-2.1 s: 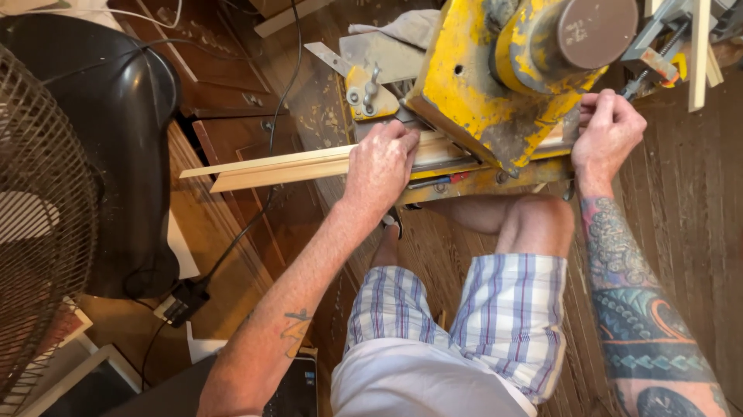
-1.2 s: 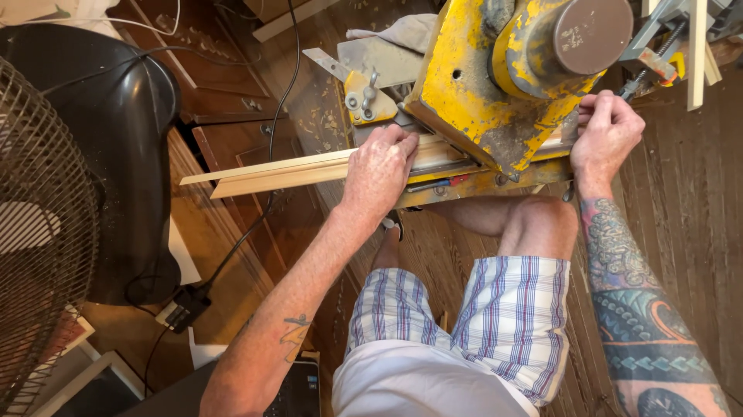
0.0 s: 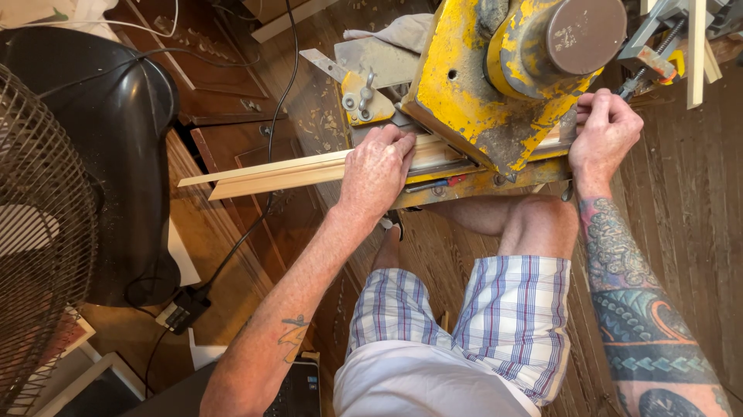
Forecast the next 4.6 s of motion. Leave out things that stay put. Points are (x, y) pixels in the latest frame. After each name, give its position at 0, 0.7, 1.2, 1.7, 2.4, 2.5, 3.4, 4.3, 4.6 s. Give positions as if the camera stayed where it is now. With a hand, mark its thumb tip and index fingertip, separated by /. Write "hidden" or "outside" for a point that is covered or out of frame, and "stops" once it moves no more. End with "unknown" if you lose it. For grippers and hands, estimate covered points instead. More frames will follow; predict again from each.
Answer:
thin pale wooden strip: (340, 156) (341, 157) (341, 159) (343, 158) (341, 159) (342, 160) (322, 160) (326, 291) (381, 394)
left hand: (414, 151)/(409, 138) (413, 149)/(410, 142) (413, 151)/(412, 139) (412, 151)/(413, 140) (410, 151)/(411, 141) (408, 153)/(411, 140) (409, 150)/(411, 145) (422, 312)/(422, 313) outside
right hand: (603, 95)/(577, 102) (605, 93)/(577, 101) (604, 93)/(576, 102) (606, 92)/(577, 103) (603, 97)/(579, 114) (602, 100)/(582, 116) (596, 87)/(576, 96) (623, 204)/(612, 216) outside/(537, 394)

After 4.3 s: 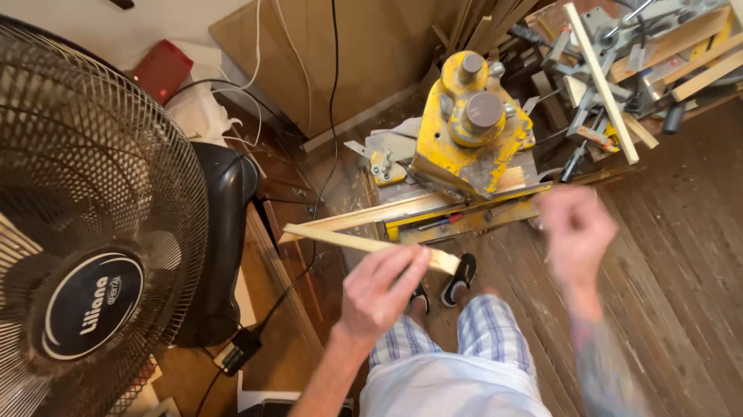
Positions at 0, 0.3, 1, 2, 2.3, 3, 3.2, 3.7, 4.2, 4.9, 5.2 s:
thin pale wooden strip: (366, 244) (397, 265) (397, 318) (363, 353) (360, 341) (363, 318) (377, 327) (482, 298) (623, 227) outside outside
thin pale wooden strip: (600, 81) (600, 81) (600, 81) (600, 81) (600, 81) (600, 81) (600, 81) (600, 81) (604, 83) outside outside
small wooden offcut: hidden hidden (547, 342) (561, 350) (556, 329) (509, 302) (478, 220) stops
left hand: (425, 261)/(423, 253) (462, 300)/(472, 286) (535, 368)/(540, 362) (543, 371)/(542, 366) (539, 342)/(542, 343) (484, 321)/(495, 315) (483, 312)/(488, 304) (537, 268)/(542, 244) (622, 228)/(624, 188) outside outside
right hand: (552, 199)/(546, 206) (482, 303)/(491, 282) (541, 357)/(548, 324) (599, 385)/(587, 360) (585, 353)/(584, 353) (518, 311)/(510, 293) (486, 231)/(490, 227) (582, 160)/(574, 179) (604, 100)/(605, 92) (642, 115)/(665, 85) (547, 115)/(568, 92)

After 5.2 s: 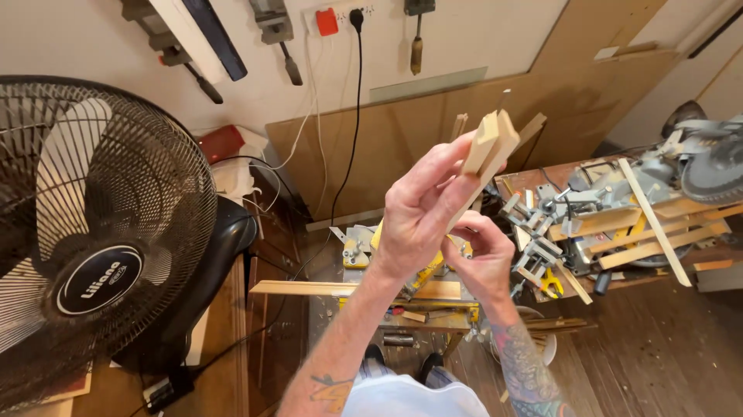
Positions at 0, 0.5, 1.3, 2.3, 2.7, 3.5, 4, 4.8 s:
thin pale wooden strip: (468, 171) (449, 198) (434, 198) (435, 188) (538, 285) (685, 388) outside (727, 295)
thin pale wooden strip: (483, 180) (460, 202) (445, 201) (449, 197) (558, 293) outside outside outside
thin pale wooden strip: (654, 221) (654, 221) (654, 221) (654, 221) (654, 221) (654, 221) (654, 221) (669, 241)
left hand: (470, 183)/(473, 141) (450, 208)/(454, 169) (448, 198)/(449, 165) (456, 183)/(456, 147) (579, 268)/(592, 240) (686, 333)/(671, 331) (691, 275)/(677, 284) (681, 278)/(666, 270)
right hand: (438, 238)/(448, 226) (425, 254)/(435, 240) (419, 248)/(432, 233) (427, 252)/(438, 242) (529, 359)/(552, 329) outside outside outside

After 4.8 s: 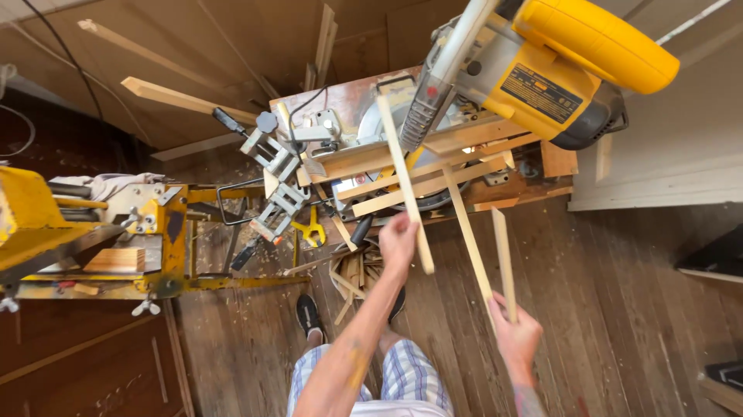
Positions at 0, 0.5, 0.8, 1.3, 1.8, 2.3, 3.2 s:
thin pale wooden strip: (470, 241) (430, 224) (423, 179) (421, 177) (423, 233) (412, 146) (412, 146)
thin pale wooden strip: (505, 266) (448, 228) (445, 179) (457, 223) (466, 243) (421, 191) outside
thin pale wooden strip: (405, 183) (295, 269) (287, 280) (281, 274) (238, 294) (199, 300) outside
left hand: (417, 225)/(411, 215) (325, 321)/(319, 313) (321, 333)/(314, 325) (302, 331)/(296, 312) (252, 352)/(251, 336) (187, 377)/(196, 364) outside
right hand: (492, 302)/(497, 295) (440, 262)/(443, 257) (430, 211)/(433, 208) (442, 243)/(450, 235) (397, 253)/(415, 250) (384, 175)/(396, 179) outside

